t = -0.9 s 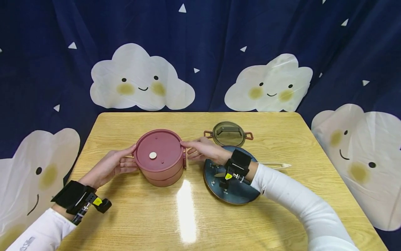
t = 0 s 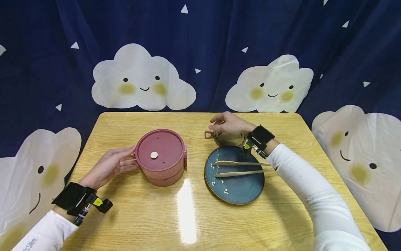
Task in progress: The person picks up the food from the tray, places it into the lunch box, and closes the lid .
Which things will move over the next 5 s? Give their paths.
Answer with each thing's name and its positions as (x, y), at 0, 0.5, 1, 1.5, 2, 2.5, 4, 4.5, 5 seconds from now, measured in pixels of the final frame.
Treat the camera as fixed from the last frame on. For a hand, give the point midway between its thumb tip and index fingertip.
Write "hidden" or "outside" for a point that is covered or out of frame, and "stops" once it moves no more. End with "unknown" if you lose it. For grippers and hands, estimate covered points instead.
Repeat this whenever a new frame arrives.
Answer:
transparent lunch box lid with side clips: (229, 136) (229, 136) (230, 135) (230, 135) (229, 132) (224, 126) (180, 136) (171, 142) (166, 146)
right hand: (211, 125) (215, 124) (223, 129) (225, 132) (226, 127) (218, 120) (169, 131) (160, 137) (154, 142)

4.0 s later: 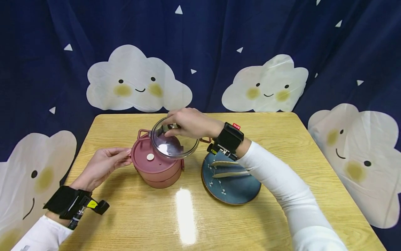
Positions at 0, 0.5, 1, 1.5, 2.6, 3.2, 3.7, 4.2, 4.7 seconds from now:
transparent lunch box lid with side clips: (175, 137) (166, 143) (160, 147) (157, 149) stops
right hand: (165, 132) (155, 138) (150, 143) (147, 145) (156, 141) (179, 146) (182, 154) stops

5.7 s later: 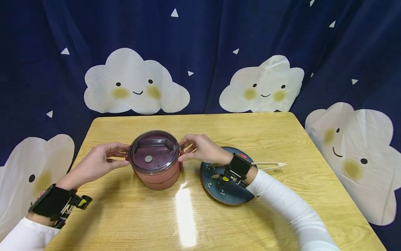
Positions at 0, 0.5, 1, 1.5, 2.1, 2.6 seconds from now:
right hand: (180, 153) (180, 143) (178, 150) stops

